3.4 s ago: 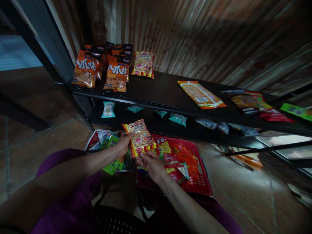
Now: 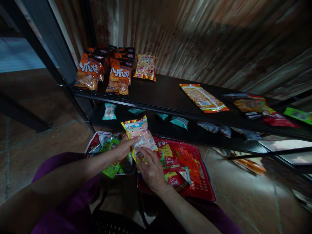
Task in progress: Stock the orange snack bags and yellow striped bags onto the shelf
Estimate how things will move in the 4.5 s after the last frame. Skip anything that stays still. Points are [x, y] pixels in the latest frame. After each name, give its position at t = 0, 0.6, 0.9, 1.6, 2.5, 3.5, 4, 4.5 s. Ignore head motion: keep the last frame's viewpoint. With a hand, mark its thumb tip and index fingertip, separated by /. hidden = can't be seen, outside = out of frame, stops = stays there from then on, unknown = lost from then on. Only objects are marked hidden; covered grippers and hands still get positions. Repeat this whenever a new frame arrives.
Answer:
yellow striped snack bag: [139, 136] [139, 140] [141, 143] [144, 148] [142, 148] [153, 152] [150, 146] [143, 137]
left hand: [142, 138]/[142, 134] [141, 139]/[142, 136] [142, 141]/[144, 139] [136, 130]/[137, 130] [133, 126]/[133, 129] [144, 160]/[145, 151] [142, 153]/[142, 146] [140, 145]/[139, 138]
right hand: [139, 162]/[134, 156] [147, 156]/[149, 146] [152, 148]/[152, 139] [149, 153]/[149, 146] [149, 152]/[148, 147] [171, 136]/[170, 143] [168, 137]/[164, 140] [150, 149]/[149, 145]

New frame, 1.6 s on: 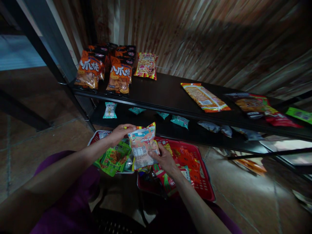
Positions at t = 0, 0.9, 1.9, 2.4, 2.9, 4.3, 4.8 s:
yellow striped snack bag: [144, 147] [143, 147] [153, 151] [150, 145] [143, 136] [148, 137] [151, 141]
left hand: [136, 128]/[137, 129] [134, 125]/[133, 128] [144, 158]/[145, 150] [142, 151]/[142, 144] [140, 144]/[139, 137] [144, 157]/[142, 138] [148, 166]/[148, 146]
right hand: [149, 152]/[149, 145] [150, 151]/[148, 146] [171, 135]/[170, 142] [168, 136]/[164, 139] [150, 148]/[149, 144] [153, 148]/[157, 136] [151, 146]/[156, 134]

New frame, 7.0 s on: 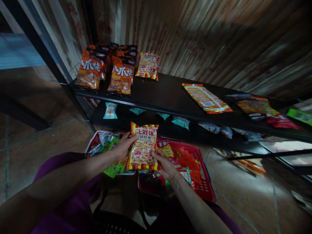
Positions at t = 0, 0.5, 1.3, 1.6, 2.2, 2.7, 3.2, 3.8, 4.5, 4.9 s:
yellow striped snack bag: [143, 147] [142, 148] [170, 91] [164, 68] [155, 65] [150, 68] stops
left hand: [140, 134]/[140, 133] [137, 134]/[138, 132] [154, 100]/[146, 87] [152, 87]/[152, 75] [153, 87]/[146, 72] [152, 88]/[146, 75] [153, 88]/[146, 76] stops
right hand: [150, 153]/[148, 147] [150, 158]/[147, 144] [176, 102]/[174, 93] [167, 77]/[170, 70] [157, 72]/[161, 65] [154, 75]/[158, 67] [154, 74]/[158, 69] [156, 75]/[160, 73] [157, 77]/[161, 74] [157, 77]/[161, 76]

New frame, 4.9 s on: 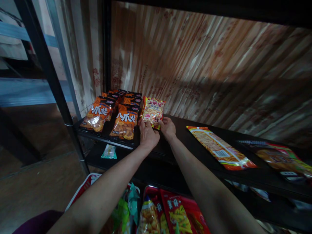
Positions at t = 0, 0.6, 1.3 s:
left hand: [154, 131]/[149, 122] [157, 133]/[162, 128] outside
right hand: [159, 120]/[163, 118] [166, 127]/[167, 122] [155, 232]/[155, 214]

